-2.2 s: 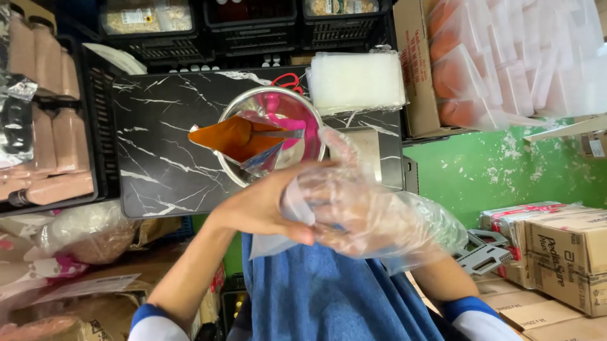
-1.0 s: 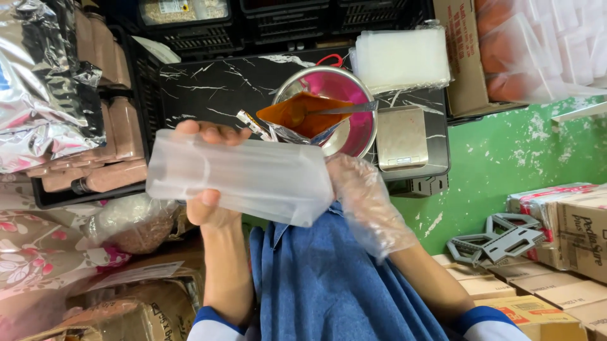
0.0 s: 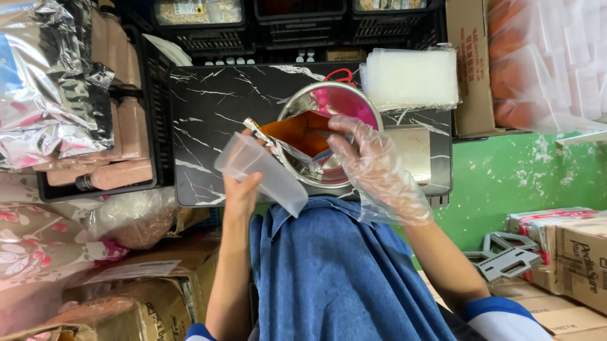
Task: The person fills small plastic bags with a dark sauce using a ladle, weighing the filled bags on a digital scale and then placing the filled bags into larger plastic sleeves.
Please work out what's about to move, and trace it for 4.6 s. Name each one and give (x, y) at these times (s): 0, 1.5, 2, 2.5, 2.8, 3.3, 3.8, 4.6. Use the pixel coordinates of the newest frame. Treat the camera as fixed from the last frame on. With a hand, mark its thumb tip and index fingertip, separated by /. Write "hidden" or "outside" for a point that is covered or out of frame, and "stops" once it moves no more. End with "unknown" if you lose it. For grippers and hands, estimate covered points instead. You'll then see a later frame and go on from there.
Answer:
small translucent plastic bag: (262, 174) (237, 155) (244, 148) (263, 140) (277, 139) (286, 134) (267, 138) (253, 141)
metal ladle: (334, 133) (355, 146) (365, 136) (387, 143) (382, 141) (322, 160) (386, 150) (344, 142)
left hand: (261, 175)/(246, 133) (254, 169)/(224, 110) (273, 166)/(244, 116) (277, 167)/(257, 113) (306, 170)/(290, 105) (310, 156)/(276, 101) (291, 155)/(254, 106) (282, 155)/(245, 114)
right hand: (331, 138)/(330, 125) (401, 142)/(391, 159) (420, 135)/(400, 158) (448, 145)/(443, 159) (463, 142)/(440, 149) (340, 191)/(337, 183) (446, 179)/(448, 176) (394, 130)/(374, 150)

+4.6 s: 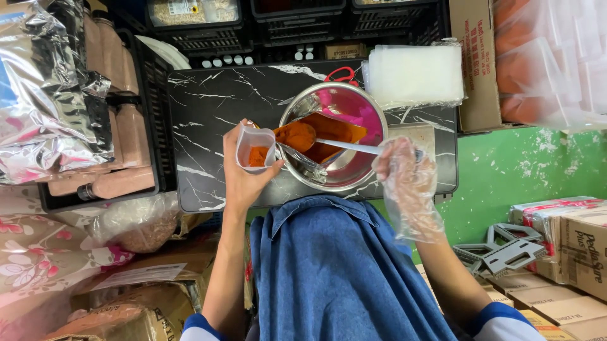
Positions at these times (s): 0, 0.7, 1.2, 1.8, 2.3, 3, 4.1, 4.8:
small translucent plastic bag: (256, 150) (260, 145) (272, 146) (298, 144) (294, 145) (260, 141) (238, 142) (264, 141)
metal ladle: (349, 146) (379, 145) (399, 151) (339, 181) (366, 169) (357, 154) (368, 150) (390, 153)
left hand: (287, 163)/(248, 123) (296, 161)/(251, 117) (287, 167)/(262, 120) (324, 164)/(285, 114) (322, 165)/(278, 116) (298, 155)/(246, 115) (270, 149)/(224, 112) (277, 162)/(254, 118)
right hand: (401, 135)/(381, 156) (448, 155)/(418, 167) (459, 163)/(455, 166) (366, 203)/(354, 200) (432, 198)/(419, 196) (387, 139)/(373, 151) (421, 142)/(397, 154) (448, 153)/(438, 159)

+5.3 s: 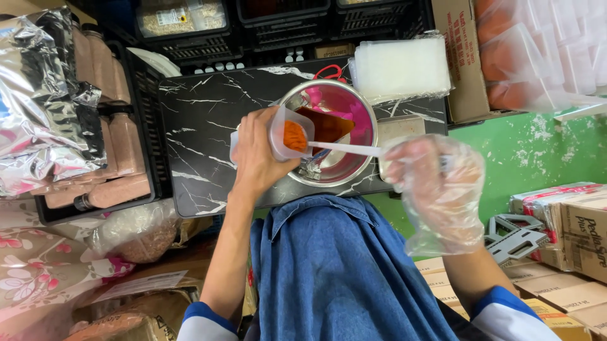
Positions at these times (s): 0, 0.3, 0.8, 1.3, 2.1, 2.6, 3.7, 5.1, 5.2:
small translucent plastic bag: (284, 136) (284, 139) (280, 140) (275, 137) (206, 144) (206, 145) (251, 141) (265, 134) (252, 136)
metal ladle: (356, 150) (311, 163) (300, 160) (322, 149) (346, 141) (331, 139) (371, 139) (384, 143) (373, 145)
left hand: (301, 154)/(276, 108) (301, 148)/(266, 115) (304, 149)/(259, 116) (303, 148)/(253, 111) (215, 149)/(173, 108) (223, 151)/(180, 110) (264, 161)/(239, 115) (287, 143)/(249, 106) (278, 142)/(238, 109)
right hand: (414, 149)/(403, 154) (321, 180)/(322, 180) (312, 166)/(308, 157) (333, 166)/(338, 166) (360, 137)/(354, 146) (334, 114)/(336, 120) (417, 145)/(398, 148) (434, 144)/(416, 155) (409, 150)/(405, 159)

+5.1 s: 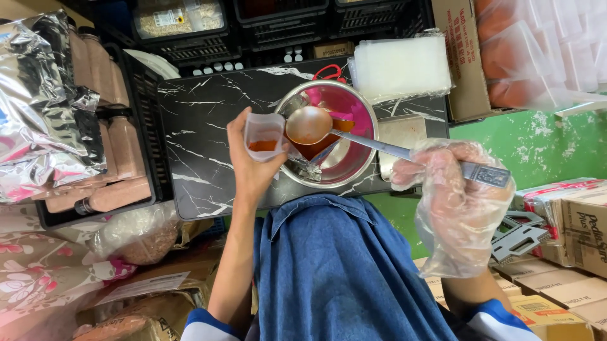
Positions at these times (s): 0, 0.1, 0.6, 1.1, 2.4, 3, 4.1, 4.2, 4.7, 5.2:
small translucent plastic bag: (265, 137) (251, 140) (210, 148) (211, 145) (274, 136) (282, 132) (201, 148) (241, 153) (437, 149) (425, 144)
metal ladle: (384, 148) (374, 150) (342, 140) (346, 129) (316, 161) (329, 152) (337, 137) (340, 127) stops
left hand: (286, 147)/(248, 110) (277, 146)/(236, 113) (229, 147)/(180, 113) (230, 147)/(182, 113) (287, 153)/(251, 108) (297, 150)/(260, 105) (235, 167)/(189, 104) (281, 183)/(249, 108) (463, 166)/(466, 116) (450, 180)/(409, 108)
right hand: (435, 148)/(417, 159) (410, 155)/(406, 163) (357, 125)/(351, 135) (360, 132)/(350, 137) (341, 178)/(328, 174) (354, 168)/(347, 162) (360, 147)/(362, 128) (391, 145)/(396, 126) (494, 153)/(473, 143) (490, 136)/(472, 122)

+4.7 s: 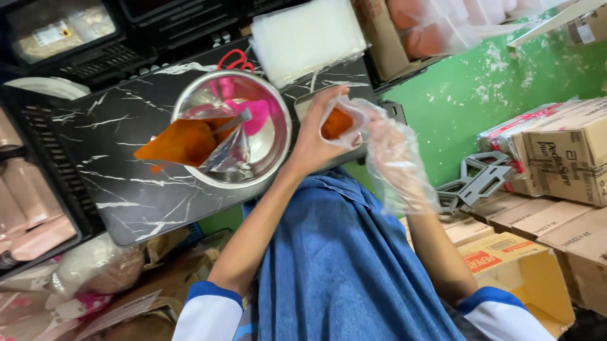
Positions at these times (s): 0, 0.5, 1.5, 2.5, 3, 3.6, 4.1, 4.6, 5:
left hand: (361, 138)/(345, 85) (345, 156)/(292, 87) (272, 196)/(268, 214) (181, 211)/(173, 202) (186, 216)/(203, 204) (190, 187)/(173, 161) (171, 218)/(179, 212) (251, 262)/(226, 246) (311, 199)/(280, 154)
right hand: (367, 123)/(354, 114) (387, 98)/(368, 87) (433, 80)/(399, 84) (411, 86)/(387, 81) (386, 113)/(375, 109) (377, 121)/(379, 121) (404, 108)/(394, 100) (425, 86)/(409, 78) (405, 77)/(400, 63)

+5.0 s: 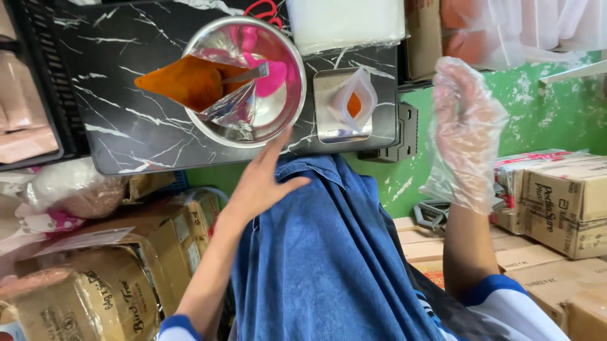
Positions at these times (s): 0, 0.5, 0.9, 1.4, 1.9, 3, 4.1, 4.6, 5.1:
small translucent plastic bag: (354, 103) (354, 103) (354, 103) (355, 107) (97, 149) (126, 111) (148, 105) (162, 98) (149, 99)
metal ladle: (242, 77) (242, 77) (242, 77) (242, 77) (242, 77) (223, 92) (269, 104) (168, 135) (258, 102)
left hand: (307, 180)/(287, 126) (343, 150)/(334, 66) (355, 157)/(338, 68) (371, 129)/(357, 75) (152, 154)/(62, 107) (168, 125)/(73, 83) (176, 119)/(108, 75) (198, 113)/(121, 66) (184, 111)/(108, 68)
right hand: (442, 79)/(443, 61) (447, 104)/(452, 76) (453, 117)/(455, 89) (455, 117)/(456, 89) (238, 86)/(244, 43) (229, 72)/(219, 88) (306, 101)/(294, 123) (158, 156)/(157, 159) (278, 114)/(278, 123)

